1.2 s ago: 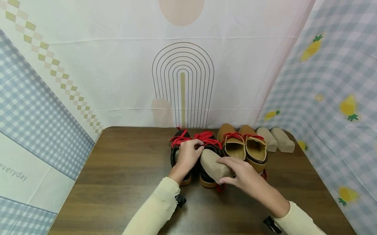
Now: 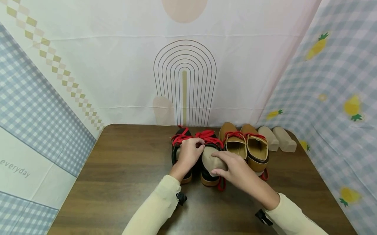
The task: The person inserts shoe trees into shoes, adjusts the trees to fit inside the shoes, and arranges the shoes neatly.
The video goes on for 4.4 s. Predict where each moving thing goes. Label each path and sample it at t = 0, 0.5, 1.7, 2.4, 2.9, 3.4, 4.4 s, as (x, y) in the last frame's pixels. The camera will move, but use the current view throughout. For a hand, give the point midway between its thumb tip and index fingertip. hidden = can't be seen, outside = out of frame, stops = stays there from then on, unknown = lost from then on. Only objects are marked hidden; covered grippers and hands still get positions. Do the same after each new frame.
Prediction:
right hand: (213, 163) (210, 160) (207, 155) (207, 154) (206, 153) (212, 151) (214, 155)

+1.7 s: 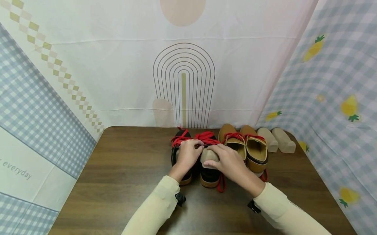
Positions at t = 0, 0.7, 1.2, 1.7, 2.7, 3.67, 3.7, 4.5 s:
right hand: (207, 156) (206, 155) (205, 154) (211, 153) (213, 156) (211, 150) stops

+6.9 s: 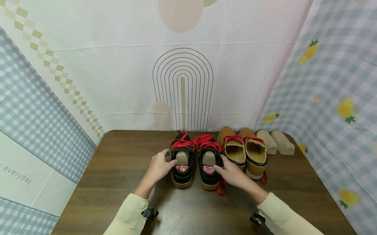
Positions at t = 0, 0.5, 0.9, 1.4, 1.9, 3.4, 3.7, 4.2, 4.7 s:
beige foam shoe tree: (209, 158) (206, 157) (203, 156) (201, 156) (197, 154) (177, 149) (174, 148) stops
black sneaker with red laces: (182, 161) (182, 161) (182, 161) (181, 160) (177, 158) (157, 154) (154, 153) (151, 152) (151, 151)
black sneaker with red laces: (209, 163) (206, 161) (203, 160) (201, 160) (197, 158) (178, 153) (174, 152) stops
left hand: (175, 154) (177, 157) (176, 156) (175, 156) (171, 154) (150, 149) (147, 147) (143, 146) (142, 146)
right hand: (218, 159) (216, 158) (212, 158) (210, 158) (207, 155) (186, 150) (183, 149) stops

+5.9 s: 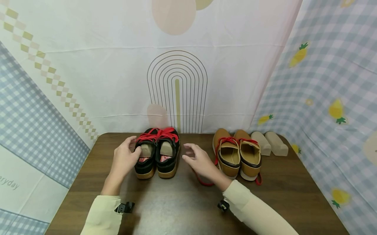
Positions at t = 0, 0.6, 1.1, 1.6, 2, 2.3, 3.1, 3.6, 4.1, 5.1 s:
tan boat shoe with red laces: (227, 154) (227, 154) (227, 154) (227, 154) (227, 155) (227, 155) (219, 157) (213, 160) (206, 161) (198, 163)
tan boat shoe with red laces: (249, 155) (249, 155) (249, 155) (249, 155) (248, 155) (248, 155) (241, 158) (234, 160) (227, 160) (219, 162)
left hand: (140, 141) (160, 141) (178, 147) (191, 153) (196, 157) (196, 158) (196, 155) (194, 152) stops
right hand: (184, 150) (201, 152) (223, 151) (238, 151) (240, 154) (239, 153) (231, 156) (225, 158) (218, 159) (209, 163)

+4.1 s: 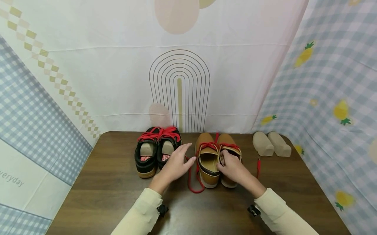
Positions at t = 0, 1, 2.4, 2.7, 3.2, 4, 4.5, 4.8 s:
tan boat shoe with red laces: (208, 161) (200, 163) stops
tan boat shoe with red laces: (229, 161) (221, 162) (225, 163) stops
right hand: (219, 159) (210, 162) (216, 163) (219, 162) (234, 153) (262, 144) (267, 142) (268, 143)

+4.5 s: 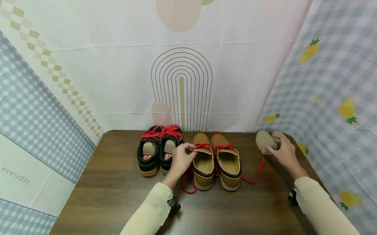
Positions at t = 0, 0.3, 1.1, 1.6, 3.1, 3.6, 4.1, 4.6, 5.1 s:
beige foam shoe tree: (266, 142) (265, 141) (266, 141) (266, 141) (268, 140) (265, 141) (261, 142) (256, 145) (251, 148)
right hand: (271, 141) (271, 142) (270, 144) (271, 144) (274, 144) (273, 145) (270, 147) (267, 147) (261, 149)

